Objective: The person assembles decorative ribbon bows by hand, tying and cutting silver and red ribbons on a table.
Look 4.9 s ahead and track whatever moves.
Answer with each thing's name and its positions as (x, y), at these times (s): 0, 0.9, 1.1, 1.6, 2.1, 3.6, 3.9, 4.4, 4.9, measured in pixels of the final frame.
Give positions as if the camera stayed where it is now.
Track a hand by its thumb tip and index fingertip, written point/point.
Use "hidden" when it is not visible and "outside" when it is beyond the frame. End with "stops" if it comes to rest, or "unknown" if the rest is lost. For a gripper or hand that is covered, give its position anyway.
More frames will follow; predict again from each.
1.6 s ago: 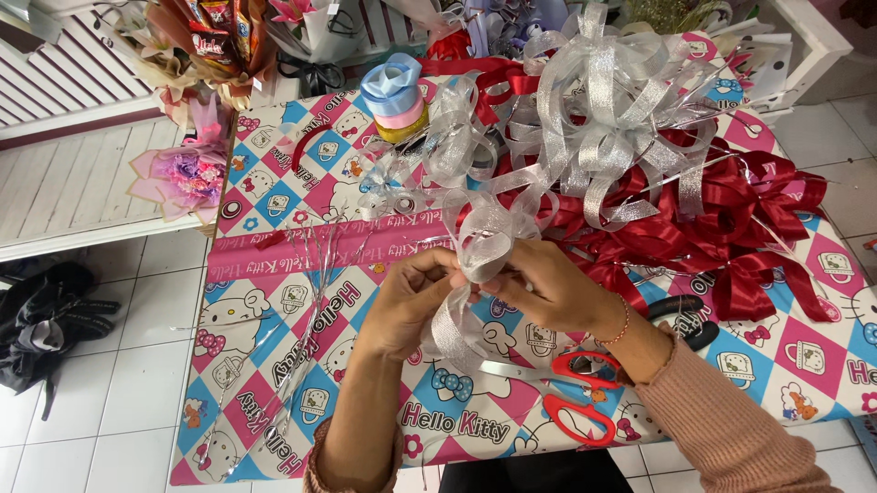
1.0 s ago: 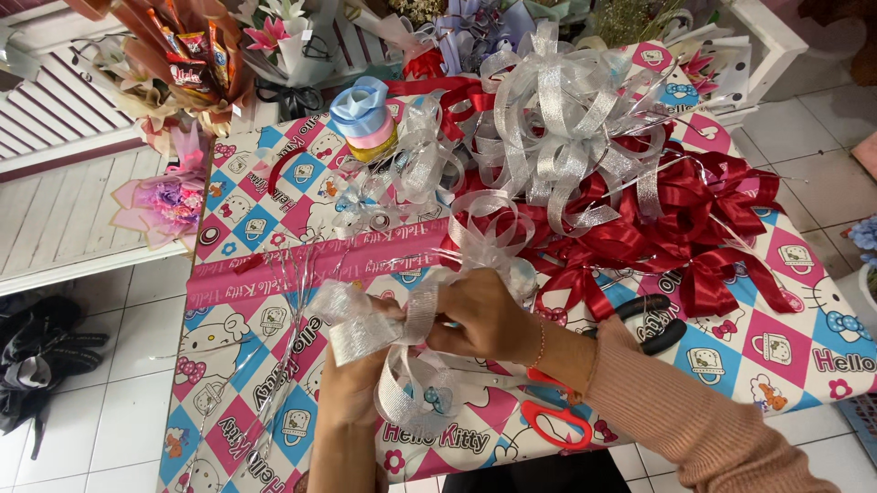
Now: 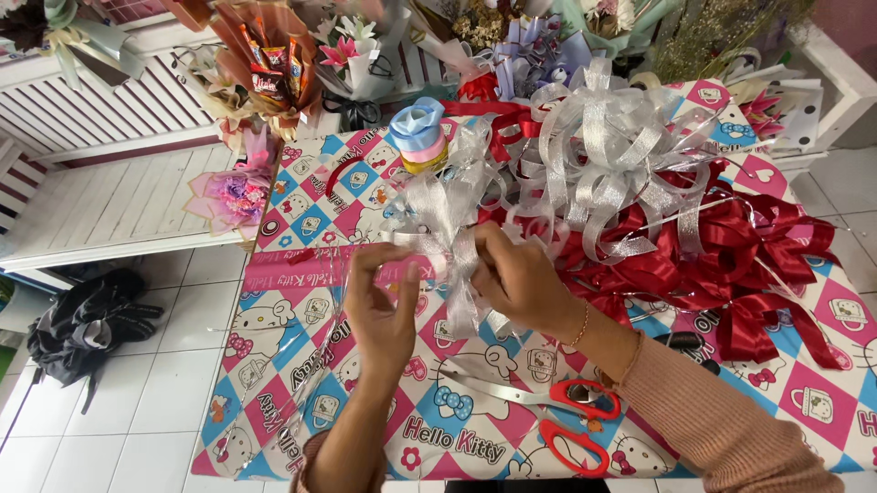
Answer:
silver ribbon bow: (449, 246) (469, 287) (455, 281) (459, 275) (350, 243) (493, 281) (507, 266) (514, 139) (466, 187)
left hand: (407, 265)/(405, 256) (447, 292)/(450, 306) (453, 281)/(444, 280) (457, 278)/(447, 280) (339, 252)/(351, 244) (434, 312)/(497, 301) (451, 323)/(522, 324) (445, 319)/(499, 307) (443, 276)/(446, 234)
right hand: (471, 263)/(467, 253) (475, 301)/(443, 262) (500, 288)/(451, 247) (479, 282)/(448, 268) (466, 244)/(465, 180) (507, 194)/(488, 233) (539, 175)/(513, 211) (562, 44)/(533, 72) (528, 132)/(540, 93)

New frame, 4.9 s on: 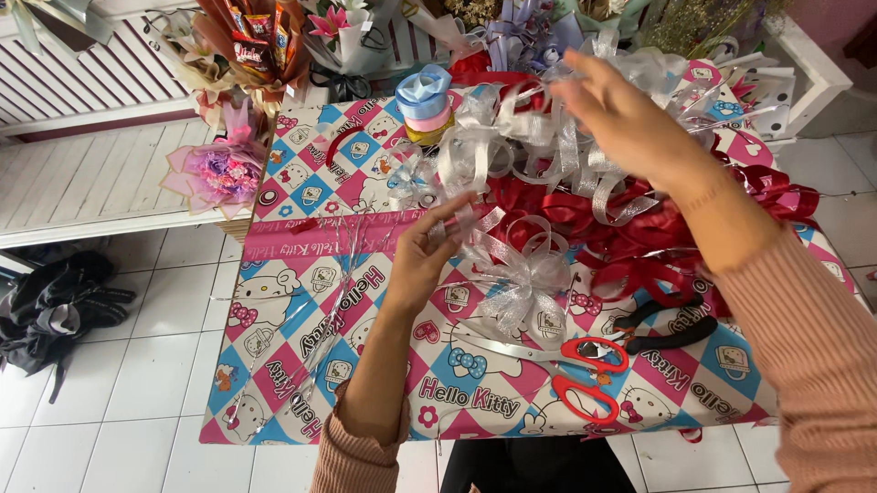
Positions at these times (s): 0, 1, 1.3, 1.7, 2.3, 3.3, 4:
silver ribbon bow: (491, 148) (461, 178) (472, 186) (472, 188) (458, 190) (476, 163) (479, 136)
red-handled scissors: (552, 360) (563, 381) (656, 376) (629, 288) (603, 297) (544, 346) (544, 346)
left hand: (465, 238)/(469, 195) (447, 229)/(416, 179) (481, 263)/(472, 205) (497, 292)/(505, 228) (475, 307)/(477, 211) (378, 265)/(423, 220) (512, 291)/(519, 278)
right hand: (565, 85)/(566, 54) (617, 426)/(565, 356) (714, 435)/(655, 377) (646, 330)/(619, 293) (630, 342)/(599, 300) (490, 132)/(490, 126) (545, 116)/(501, 85)

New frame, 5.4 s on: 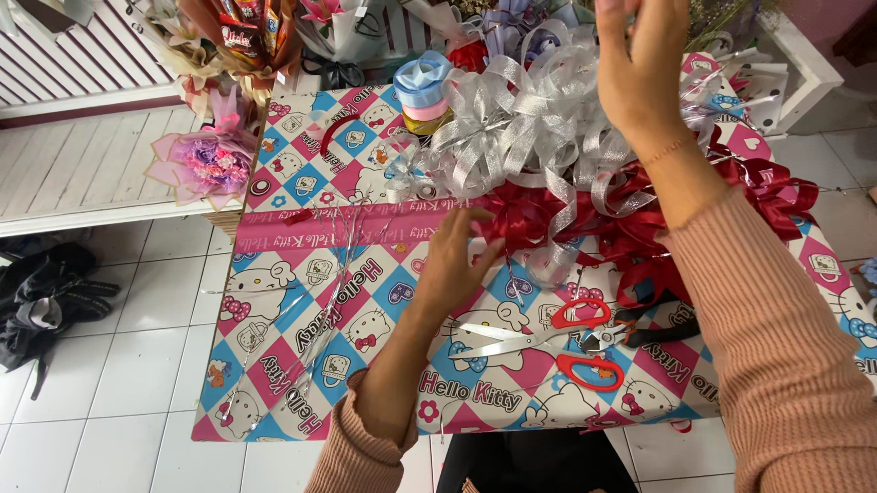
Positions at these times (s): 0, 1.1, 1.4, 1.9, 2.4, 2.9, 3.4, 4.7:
silver ribbon bow: (528, 137) (503, 163) (503, 177) (456, 195) stops
length of sheer silver ribbon: (562, 205) (610, 315) (625, 312) (622, 255) (655, 236) (676, 248) (580, 273) (529, 224)
small roll of silver ribbon: (551, 263) (551, 263) (551, 263) (551, 263) (545, 264) (541, 265) (544, 267) (529, 265)
left hand: (499, 243)/(489, 219) (496, 222)/(471, 182) (489, 204)/(488, 198) (412, 206)/(380, 161) (541, 280)/(555, 234) (545, 289)/(541, 238) (546, 290)/(541, 244) (525, 234)/(524, 224)
right hand: outside/(600, 0) (669, 297)/(667, 298) (706, 271)/(685, 285) (674, 231)/(666, 229) (743, 207)/(732, 213) (848, 211)/(837, 213) (610, 263)/(604, 232) (559, 229)/(534, 223)

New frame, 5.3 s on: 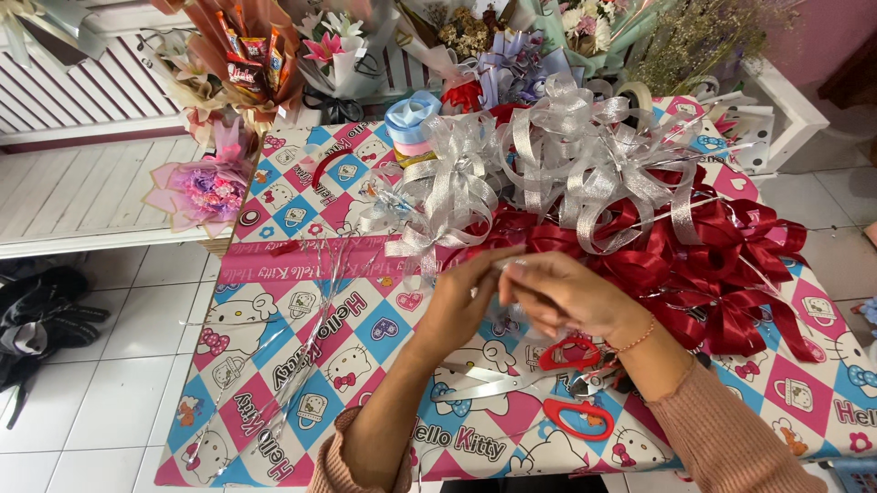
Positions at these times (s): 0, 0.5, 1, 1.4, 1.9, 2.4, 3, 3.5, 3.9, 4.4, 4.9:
length of sheer silver ribbon: (504, 271) (523, 212) (549, 240) (516, 253) (505, 251) (514, 222) (505, 249) (488, 257) (488, 260) (446, 270) (448, 276)
left hand: (489, 277)/(514, 240) (385, 227)/(383, 198) (500, 274)/(523, 261) (505, 281)/(512, 269) (518, 287)/(514, 266) (438, 251)/(455, 252) (510, 289)/(518, 256) (486, 262)/(479, 242) (489, 265)/(480, 240) (430, 236)/(399, 227) (448, 268)/(434, 224)
right hand: (519, 264)/(507, 297) (638, 211)/(612, 244) (624, 217)/(590, 221) (520, 282)/(513, 276) (512, 276)/(521, 267) (623, 210)/(607, 207) (516, 280)/(506, 283) (521, 267)/(517, 269) (519, 269)/(515, 270) (484, 321)/(487, 313) (495, 311)/(484, 301)

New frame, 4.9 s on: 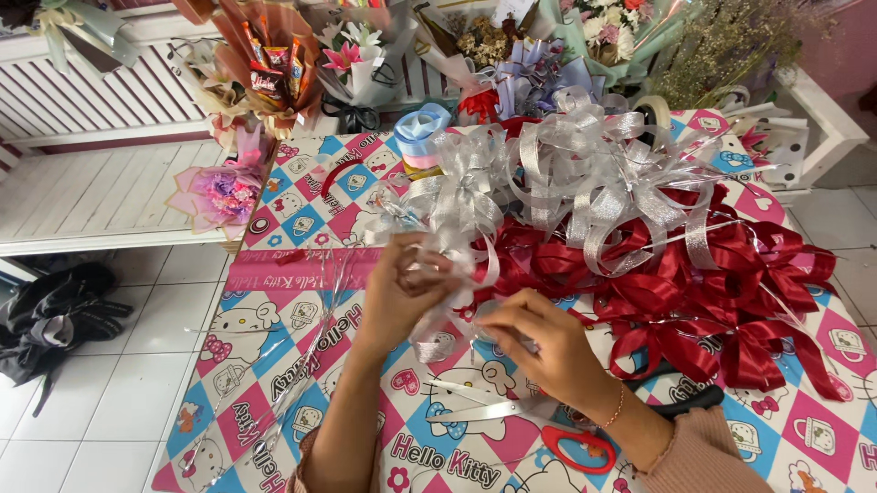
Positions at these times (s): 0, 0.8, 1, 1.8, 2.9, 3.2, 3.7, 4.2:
length of sheer silver ribbon: (445, 294) (451, 288) (423, 278) (510, 285) (510, 274) (503, 265) (510, 272) (509, 276)
left hand: (448, 286)/(434, 241) (451, 276)/(415, 227) (422, 256)/(376, 219) (486, 300)/(468, 236) (503, 290)/(451, 234) (495, 285)/(445, 235) (505, 292)/(458, 236) (507, 296)/(461, 241)
right hand: (492, 334)/(481, 323) (513, 301)/(512, 298) (501, 325)/(493, 326) (507, 300)/(513, 288) (512, 284)/(513, 275) (510, 284)/(511, 280) (516, 280)/(520, 279) (513, 281)/(520, 279)

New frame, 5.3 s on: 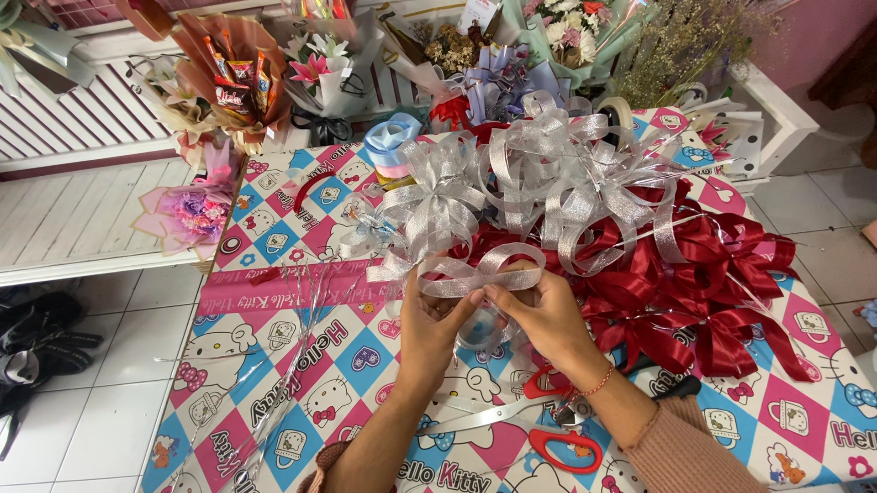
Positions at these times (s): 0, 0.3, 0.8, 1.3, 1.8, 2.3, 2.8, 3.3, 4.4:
length of sheer silver ribbon: (481, 275) (443, 265) (378, 269) (398, 258) (440, 318) (467, 297) (490, 304) (494, 308) (460, 295)
left hand: (482, 293)/(440, 251) (442, 278)/(397, 241) (374, 274)/(355, 228) (401, 268)/(381, 232) (431, 331)/(428, 250) (480, 312)/(459, 244) (484, 314)/(461, 248) (485, 324)/(457, 250) (434, 303)/(390, 311)
right hand: (485, 287)/(488, 285) (481, 302)/(481, 299) (491, 307)/(485, 302) (489, 319)/(487, 320) (497, 312)/(489, 310) (495, 304)/(494, 302) (505, 294)/(505, 293) (502, 307)/(517, 300) (508, 315)/(472, 315)

